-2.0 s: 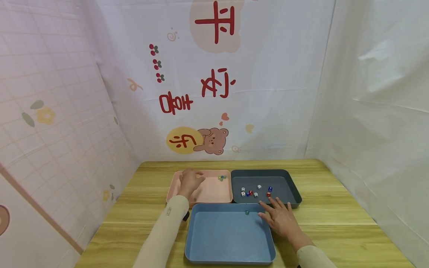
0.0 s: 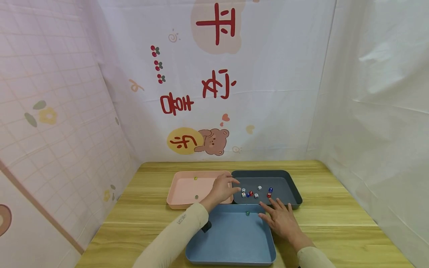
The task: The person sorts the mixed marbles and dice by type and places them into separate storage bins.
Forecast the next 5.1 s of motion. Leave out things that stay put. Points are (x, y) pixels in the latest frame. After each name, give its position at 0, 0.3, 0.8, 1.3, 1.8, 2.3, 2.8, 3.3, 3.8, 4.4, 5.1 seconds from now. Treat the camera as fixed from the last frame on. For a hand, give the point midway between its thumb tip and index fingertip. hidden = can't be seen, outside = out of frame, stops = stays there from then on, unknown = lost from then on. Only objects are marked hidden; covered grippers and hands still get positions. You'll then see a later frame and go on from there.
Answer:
green glass marble: (247, 213) (247, 213) (247, 213) (247, 213) (247, 213) (248, 214) (249, 215) (248, 214) (244, 198) (228, 184) (210, 178)
left hand: (241, 188) (246, 194) (250, 205) (249, 211) (248, 214) (248, 217) (250, 218) (249, 216) (244, 202) (229, 186) (210, 180)

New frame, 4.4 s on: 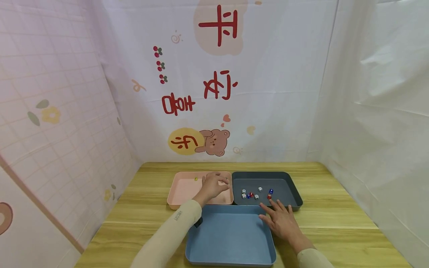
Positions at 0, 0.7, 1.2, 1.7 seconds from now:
green glass marble: (229, 185) (211, 179) (201, 179) hidden
left hand: (230, 187) (211, 180) (202, 181) (202, 182)

